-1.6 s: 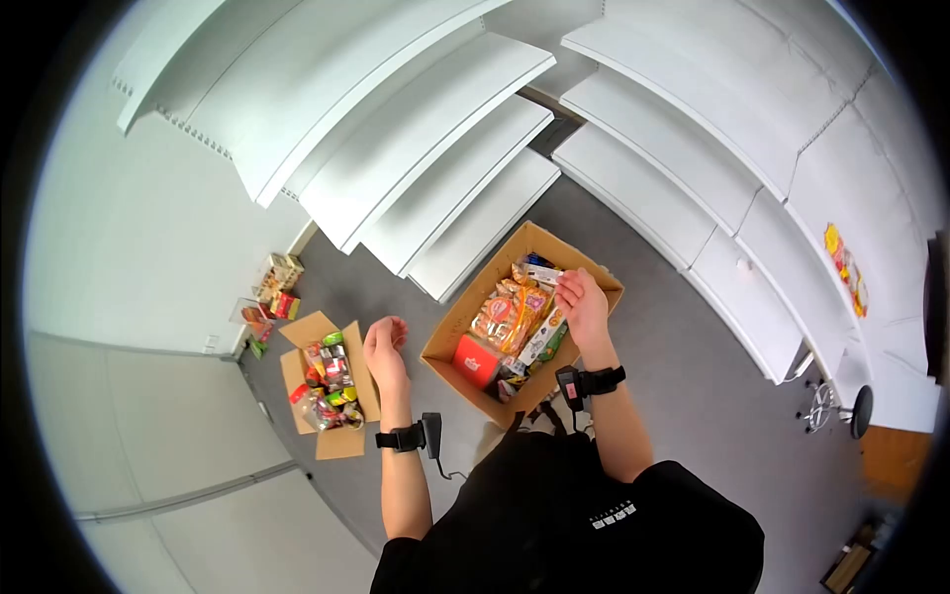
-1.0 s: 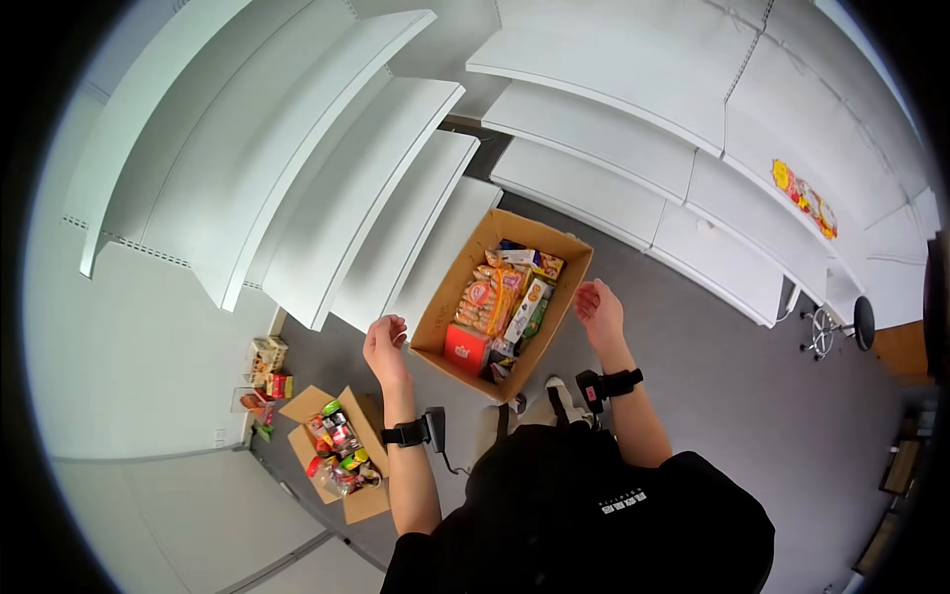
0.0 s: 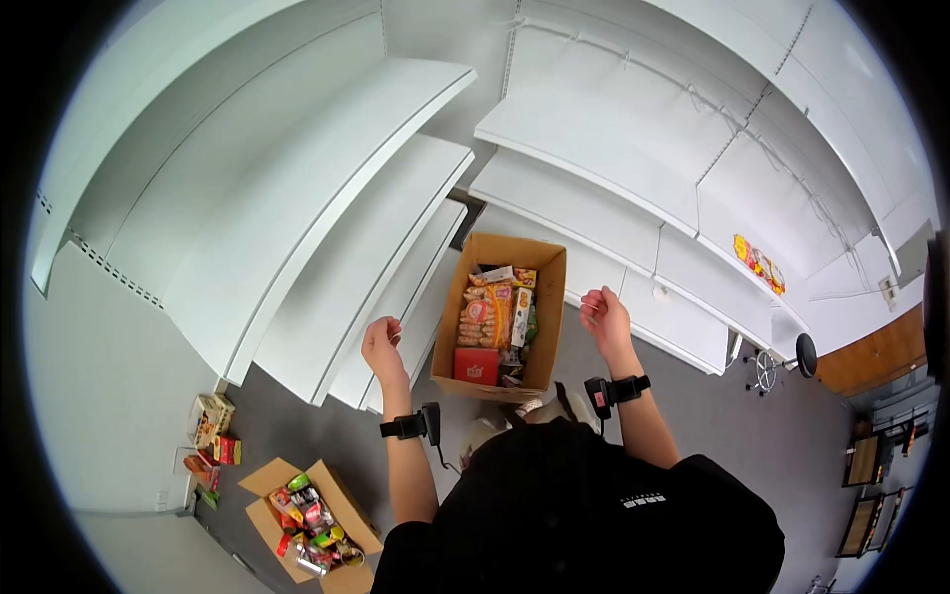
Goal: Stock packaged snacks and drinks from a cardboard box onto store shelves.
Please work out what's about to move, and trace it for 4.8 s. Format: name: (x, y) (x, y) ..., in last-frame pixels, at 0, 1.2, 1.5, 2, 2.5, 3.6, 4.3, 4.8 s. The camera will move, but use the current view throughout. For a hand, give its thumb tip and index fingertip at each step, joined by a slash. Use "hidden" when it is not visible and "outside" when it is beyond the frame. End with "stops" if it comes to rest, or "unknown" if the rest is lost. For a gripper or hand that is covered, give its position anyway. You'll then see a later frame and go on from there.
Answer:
open cardboard box with flaps: (310, 526) (310, 526) (310, 526) (310, 526) (310, 526) (304, 526) (311, 536) (387, 524)
clear candy jar with red lid: (304, 552) (304, 552) (304, 552) (304, 552) (304, 552) (299, 553) (291, 557) (349, 542)
clear snack tub with blue label: (349, 552) (349, 552) (349, 552) (349, 552) (349, 552) (341, 551) (345, 579) (408, 578)
brown Nabati wafer box: (313, 512) (313, 512) (313, 512) (313, 512) (313, 512) (313, 505) (335, 524) (429, 519)
left hand: (382, 319)/(391, 319) (372, 554)/(378, 548) outside outside outside (337, 583)/(346, 586) outside (361, 591)/outside
right hand: (605, 287)/(593, 294) (516, 425)/(507, 434) (442, 486)/(438, 492) (322, 558)/(326, 562) (294, 490)/(301, 490) (277, 482)/(281, 474) (310, 474)/(319, 462) (427, 458)/(445, 447)

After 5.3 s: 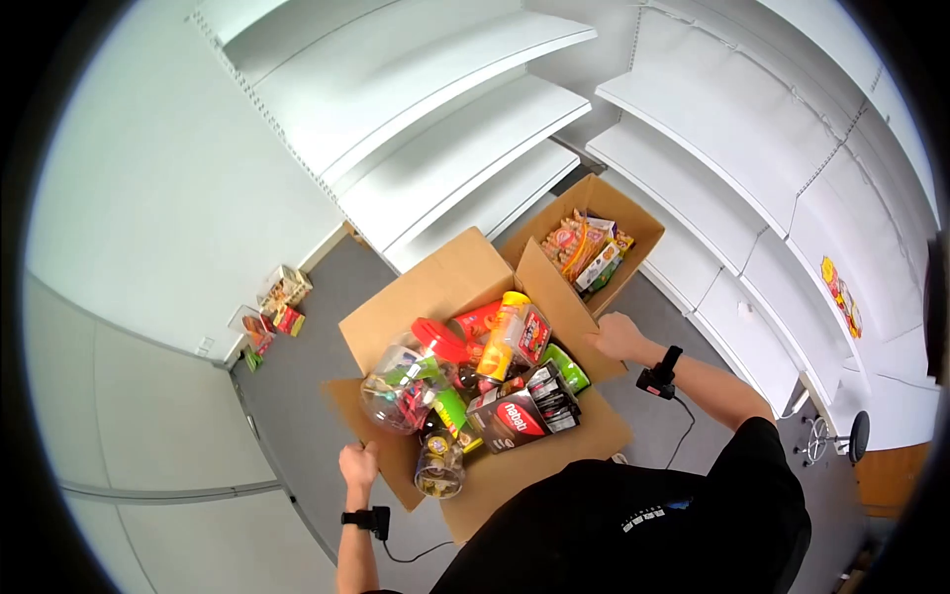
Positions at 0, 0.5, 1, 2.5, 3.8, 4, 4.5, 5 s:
open cardboard box with flaps: (472, 383) (556, 283) (587, 224) (598, 243) stops
clear candy jar with red lid: (411, 379) (495, 264) (539, 200) (569, 241) (569, 241) (569, 241) (565, 246) (573, 246)
clear snack tub with blue label: (439, 463) (524, 355) (575, 269) (604, 292) stops
brown Nabati wafer box: (522, 411) (601, 302) (626, 233) (637, 246) stops
left hand: (370, 444)/(365, 453) (461, 312)/(451, 329) (529, 219)/(523, 234) (538, 280)/(537, 290) (507, 254)/(509, 260) (473, 260)/(476, 266) (492, 239)/(494, 245) (518, 242)/(520, 249)
right hand: (583, 336)/(606, 338) (649, 220)/(664, 224) (650, 166)/(662, 170) (658, 191)/(660, 189) (609, 194)/(610, 203) (589, 180)/(591, 188) (572, 193)/(589, 196) (591, 200)/(595, 206)

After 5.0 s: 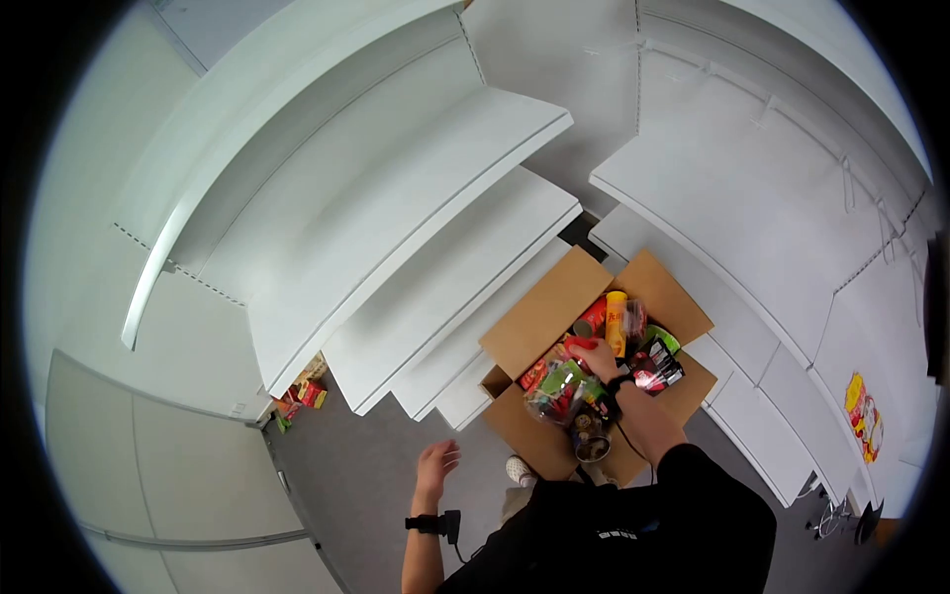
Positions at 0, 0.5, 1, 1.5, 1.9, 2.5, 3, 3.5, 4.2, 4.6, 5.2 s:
clear candy jar with red lid: (563, 383) (563, 378) (419, 454) (413, 447) (417, 439) (330, 408) (59, 306) (113, 216) (128, 211) stops
left hand: (444, 442)/(453, 442) (452, 446)/(461, 446) (391, 459)/(425, 451) (360, 485)/(385, 458) (382, 498)/(400, 476) (289, 497)/(294, 461) (202, 459)/(210, 439) (215, 444)/(224, 432) (254, 451)/(265, 445) (332, 457)/(344, 452) (469, 486)/(472, 483)
right hand: (572, 349)/(587, 344) (557, 369)/(576, 342) (426, 477)/(425, 423) (412, 503)/(408, 444) (439, 542)/(461, 450) (332, 531)/(330, 407) unknown

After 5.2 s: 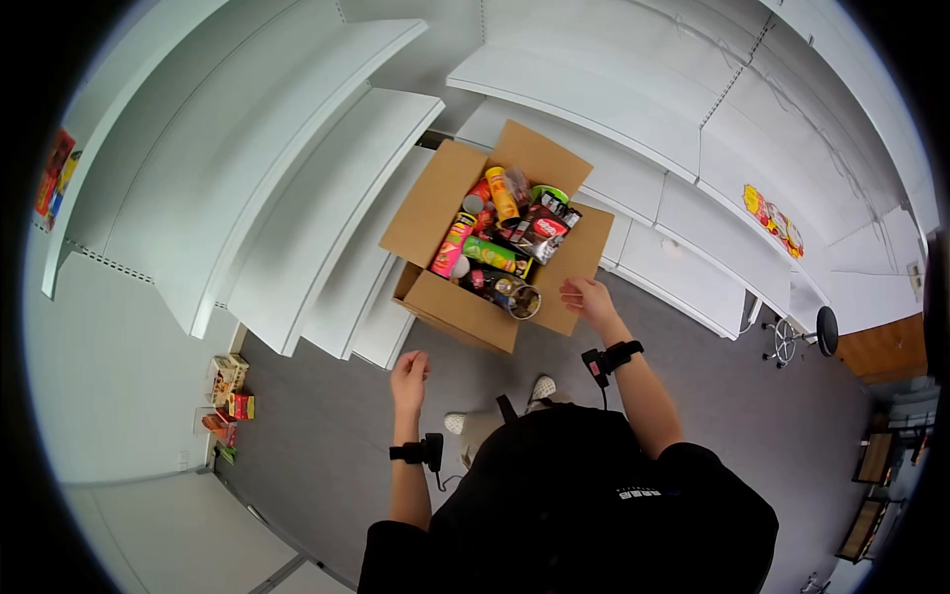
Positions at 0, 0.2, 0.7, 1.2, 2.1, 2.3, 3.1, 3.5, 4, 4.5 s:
clear snack tub with blue label: (518, 298) (518, 298) (518, 298) (512, 294) (526, 306) (486, 349) hidden hidden hidden hidden
left hand: (423, 354)/(424, 354) (471, 343)/(471, 344) (527, 325)/(518, 316) (509, 307)/(500, 301) (534, 330)/(522, 330) (494, 373)/(481, 368) (310, 452)/(293, 444) (266, 433)/(255, 428) (270, 443)/(264, 438) (284, 445)/(279, 440)
right hand: (572, 277)/(564, 282) (593, 280)/(586, 286) (625, 270)/(615, 275) (626, 253)/(616, 258) (552, 307)/(521, 281) (510, 350)/(501, 333) unknown

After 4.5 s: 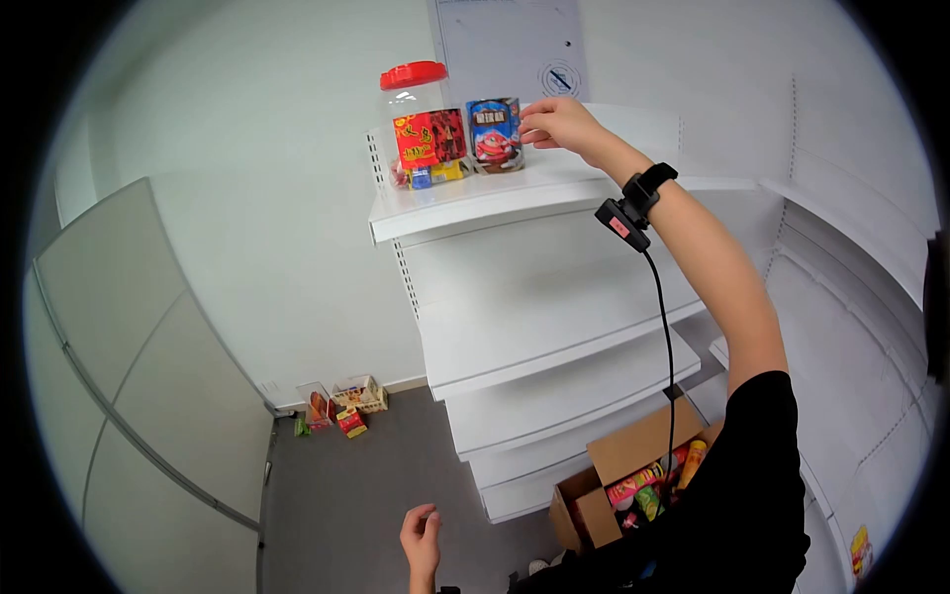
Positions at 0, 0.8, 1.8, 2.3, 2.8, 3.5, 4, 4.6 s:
brown Nabati wafer box: (707, 508) (707, 508) (707, 508) (707, 508) (716, 503) (717, 505) (672, 560) (617, 504)
left hand: (435, 516)/(434, 509) outside (682, 574)/(679, 574) (717, 516)/(696, 508) (720, 494)/(704, 490) (700, 508)/(694, 503) (654, 576)/(648, 565) (597, 561)/(576, 531)
right hand: (526, 119)/(521, 120) (730, 551)/(724, 551) (801, 569)/(797, 567) (811, 524)/(807, 523) (823, 478)/(819, 479) (772, 500)/(762, 497) (680, 581)/(684, 548) (635, 532)/(622, 504)

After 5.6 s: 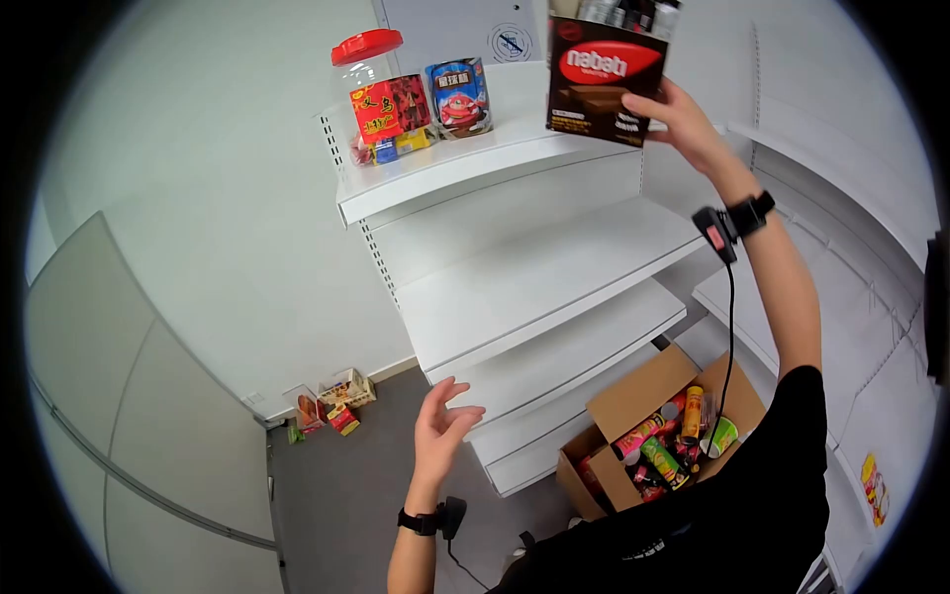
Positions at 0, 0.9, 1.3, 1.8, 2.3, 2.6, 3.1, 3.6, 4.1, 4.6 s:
brown Nabati wafer box: (607, 71) (529, 76) (525, 76) (527, 75) (522, 81) (522, 81) (522, 81) (522, 81) (522, 81) hidden
left hand: (470, 417)/(453, 379) (487, 376)/(465, 347) (491, 385)/(467, 358) (495, 404)/(471, 376) (494, 430)/(474, 399) (512, 459)/(506, 432) (575, 513)/(576, 504) (684, 518)/(679, 514) (703, 502)/(696, 503) (714, 424)/(698, 420)
right hand: (630, 97)/(631, 81) (557, 87)/(569, 94) (540, 112)/(547, 116) (519, 123)/(524, 124) (560, 115)/(567, 117) (670, 220)/(665, 224) (735, 483)/(723, 487) (780, 524)/(772, 524) (799, 501)/(794, 501) (824, 477)/(817, 477)

